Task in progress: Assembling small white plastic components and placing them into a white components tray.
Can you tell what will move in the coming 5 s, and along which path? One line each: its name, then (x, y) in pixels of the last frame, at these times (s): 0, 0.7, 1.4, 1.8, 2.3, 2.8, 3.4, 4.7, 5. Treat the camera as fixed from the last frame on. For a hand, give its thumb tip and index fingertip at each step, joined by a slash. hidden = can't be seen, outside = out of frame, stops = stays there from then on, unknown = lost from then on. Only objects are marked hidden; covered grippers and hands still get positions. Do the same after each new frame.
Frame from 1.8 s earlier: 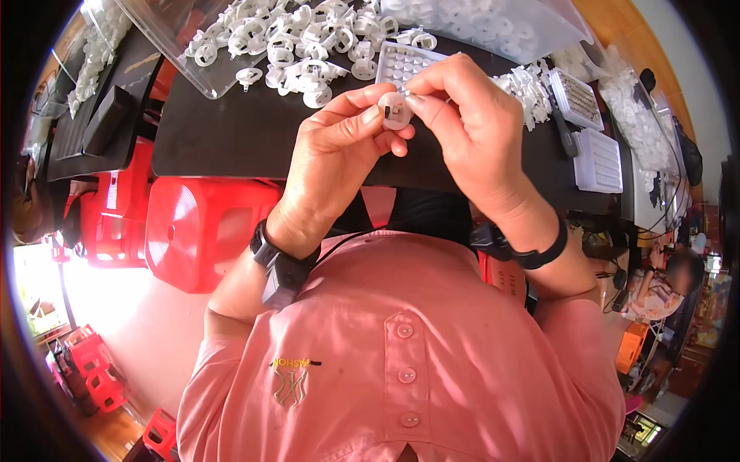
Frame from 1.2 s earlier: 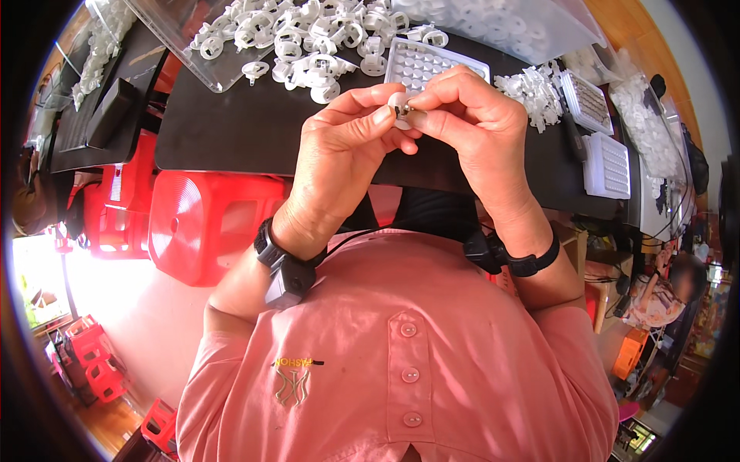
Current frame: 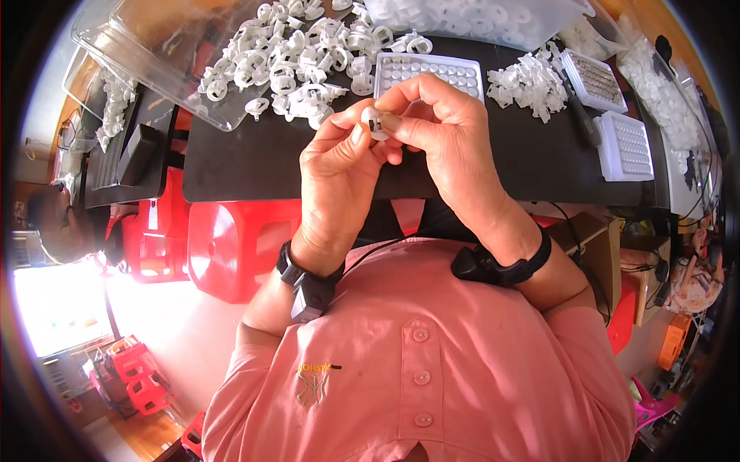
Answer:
white plastic LED ring: (376, 124) (372, 122) (382, 126) (400, 122) (406, 125) (402, 127) (400, 132) stops
left hand: (357, 124)/(371, 103) (351, 125)/(370, 103) (358, 126)/(382, 105) (381, 122)/(396, 103) (379, 126)/(400, 104) (400, 142)/(400, 110) (410, 145)/(412, 116) (377, 137)/(394, 109) (377, 138)/(393, 110)
right hand: (385, 118)/(388, 117) (382, 117)/(379, 119) (390, 115)/(390, 125) (405, 112)/(406, 120) (408, 118)/(414, 120) (411, 134)/(418, 123) (414, 135)/(420, 134) (514, 112)/(505, 101) (522, 120)/(525, 116)

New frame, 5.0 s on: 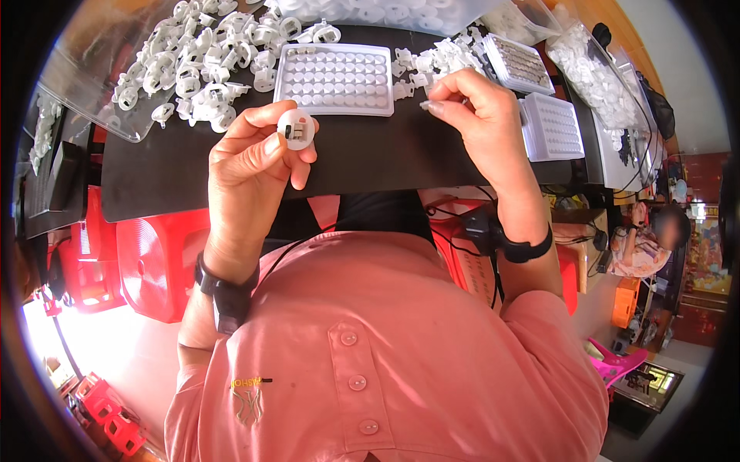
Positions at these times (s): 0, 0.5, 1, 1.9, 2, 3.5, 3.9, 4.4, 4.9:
white plastic LED ring: hidden hidden hidden hidden hidden hidden hidden (240, 93) (263, 124)
small white plastic cover: (428, 105) (429, 127) (424, 133) (290, 125) (291, 126) hidden hidden hidden hidden
left hand: (274, 135)/(292, 105) (269, 137)/(292, 104) (263, 132)/(290, 97) (265, 128)/(286, 106) (266, 129)/(286, 107) (277, 139)/(294, 108) (274, 166)/(302, 143) (215, 134)/(230, 105) (236, 126)/(269, 104)
right hand: (436, 105)/(439, 101) (453, 119)/(454, 114) (433, 128)/(440, 127) (305, 113)/(311, 118) (306, 115)/(312, 120) (300, 149)/(299, 142) outside (256, 76)/(260, 70) (295, 126)/(283, 118)

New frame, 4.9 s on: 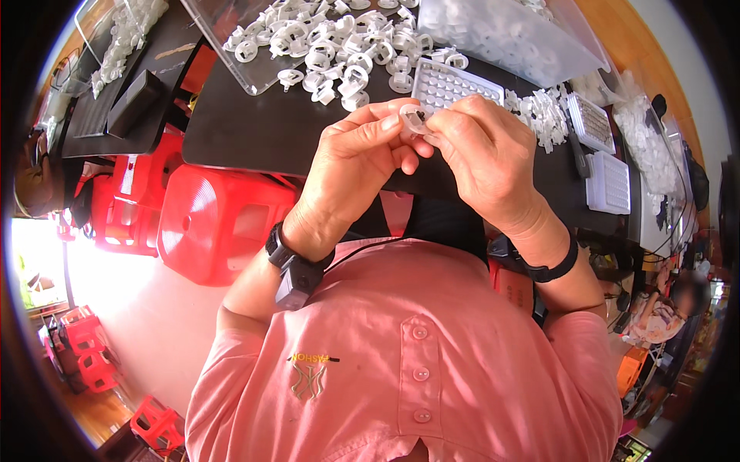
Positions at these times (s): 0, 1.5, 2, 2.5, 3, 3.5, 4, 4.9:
white plastic LED ring: (414, 120) (460, 146) (455, 141) (443, 138) (442, 133) (430, 124) (431, 119) (437, 135)
silver button battery: hidden hidden hidden hidden hidden (447, 166) (444, 154) (439, 135)
left hand: (391, 114)/(416, 105) (428, 123)/(449, 125) (433, 129)/(443, 123) (425, 131)/(443, 118) (424, 123)/(443, 119) (412, 115)/(431, 108) (407, 110)/(425, 102) (426, 133)/(434, 121)
right hand: (440, 131)/(441, 122) (462, 158)/(467, 117) (464, 147)/(458, 116) (463, 79)/(452, 71) (459, 90)/(460, 86) (459, 161)/(467, 156) (397, 209)/(406, 207) (448, 138)/(458, 137)

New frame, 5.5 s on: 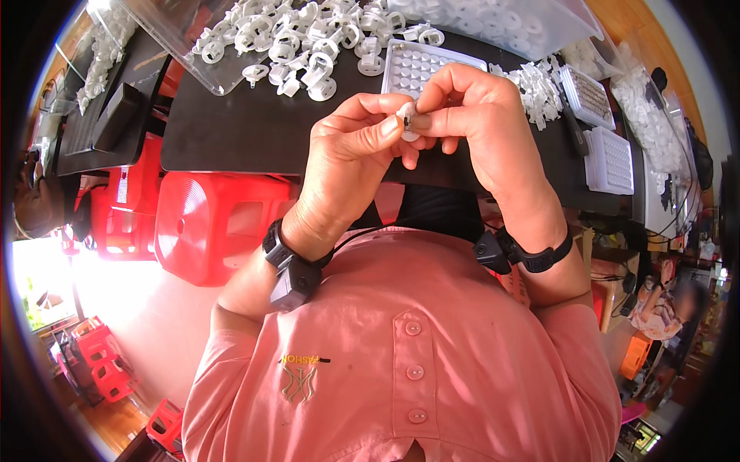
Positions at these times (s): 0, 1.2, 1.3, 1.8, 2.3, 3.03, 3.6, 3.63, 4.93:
white plastic LED ring: (408, 121) (405, 118) (404, 117) (404, 118) (396, 102) (394, 102) (400, 108) (399, 108) (401, 115)
silver button battery: (410, 121) (405, 118) (404, 117) (405, 119) (396, 106) (395, 106) hidden hidden hidden
silver button battery: hidden hidden hidden (413, 55) (355, 192) (381, 143) (402, 106) (402, 105) hidden
left hand: (393, 116)/(404, 107) (379, 110)/(403, 102) (379, 109)/(403, 101) (377, 109)/(403, 104) (370, 98)/(390, 87) (365, 95)/(382, 81) (378, 101)/(399, 91) (378, 101)/(399, 91) (382, 110)/(408, 100)
right hand: (416, 114)/(427, 115) (422, 50)/(412, 44) (421, 49)/(412, 42) (421, 55)/(418, 49) (371, 190)/(368, 185) (401, 148)/(397, 129) (415, 104)/(414, 103) (415, 105)/(414, 104) (410, 110)/(416, 107)

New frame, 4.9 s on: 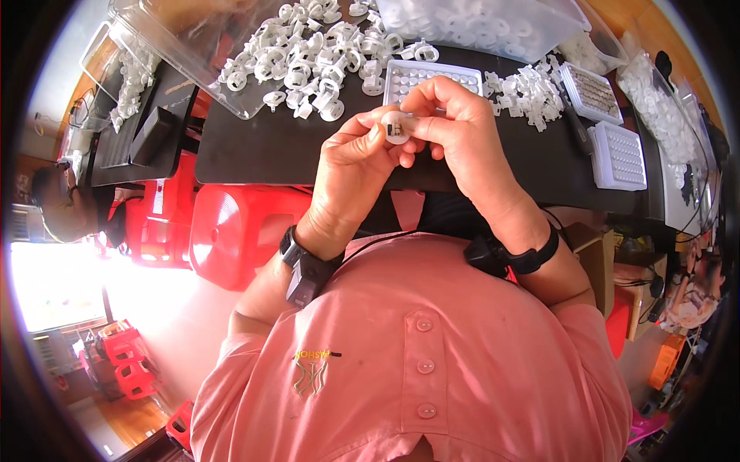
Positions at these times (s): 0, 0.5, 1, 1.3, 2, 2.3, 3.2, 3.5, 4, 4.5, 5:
small white plastic cover: hidden hidden hidden hidden hidden hidden (486, 109) (505, 118) (517, 147) stops
left hand: (378, 124)/(404, 113) (383, 128)/(399, 109) (415, 152)/(413, 122) (416, 148)/(418, 124) (388, 136)/(393, 110) (377, 130)/(397, 109) (376, 137)/(391, 112) (375, 136)/(394, 111) (373, 135)/(393, 110) (372, 135)/(393, 111) (362, 132)/(388, 108)
right hand: (404, 123)/(408, 119) (409, 134)/(414, 129) (415, 134)/(421, 130) (418, 130)/(421, 127) (435, 134)/(436, 130) (507, 131)/(504, 127) (494, 113)/(493, 104) (513, 115)/(520, 111) (545, 140)/(541, 134) (543, 149)/(540, 144) (533, 149)/(537, 148)

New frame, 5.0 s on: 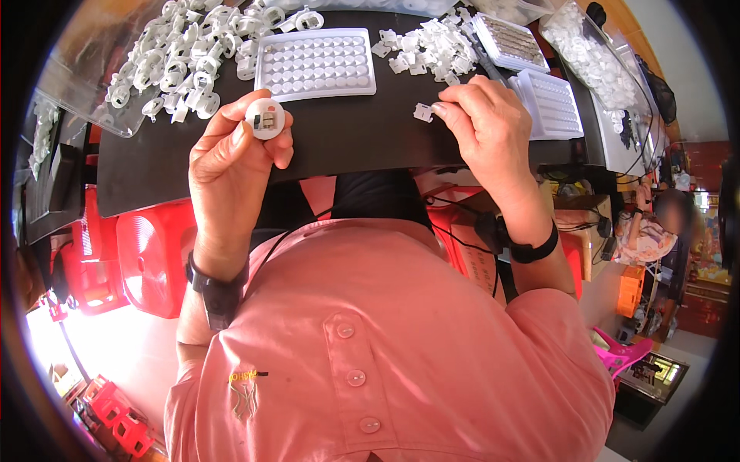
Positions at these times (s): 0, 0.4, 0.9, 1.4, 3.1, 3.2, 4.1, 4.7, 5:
white plastic LED ring: (208, 105) (208, 105) (208, 105) (208, 105) (208, 105) (208, 105) (208, 105) (206, 81) (239, 78)
small white plastic cover: (423, 112) (416, 104) (418, 101) (277, 103) hidden hidden hidden hidden hidden
left hand: (232, 126)/(262, 90) (226, 123)/(264, 87) (234, 116)/(272, 86) (228, 113)/(266, 88) (246, 109)/(271, 97) (248, 108)/(273, 97) (193, 144)/(210, 120) (197, 136)/(211, 105) (206, 114)/(228, 88)
right hand: (446, 108)/(451, 106) (436, 109)/(421, 101) (432, 101)/(436, 94) (303, 90)/(310, 84) (264, 103)/(269, 94) (265, 104)/(269, 94) (245, 43)/(236, 36) (215, 64)/(216, 61) (244, 61)/(243, 61)

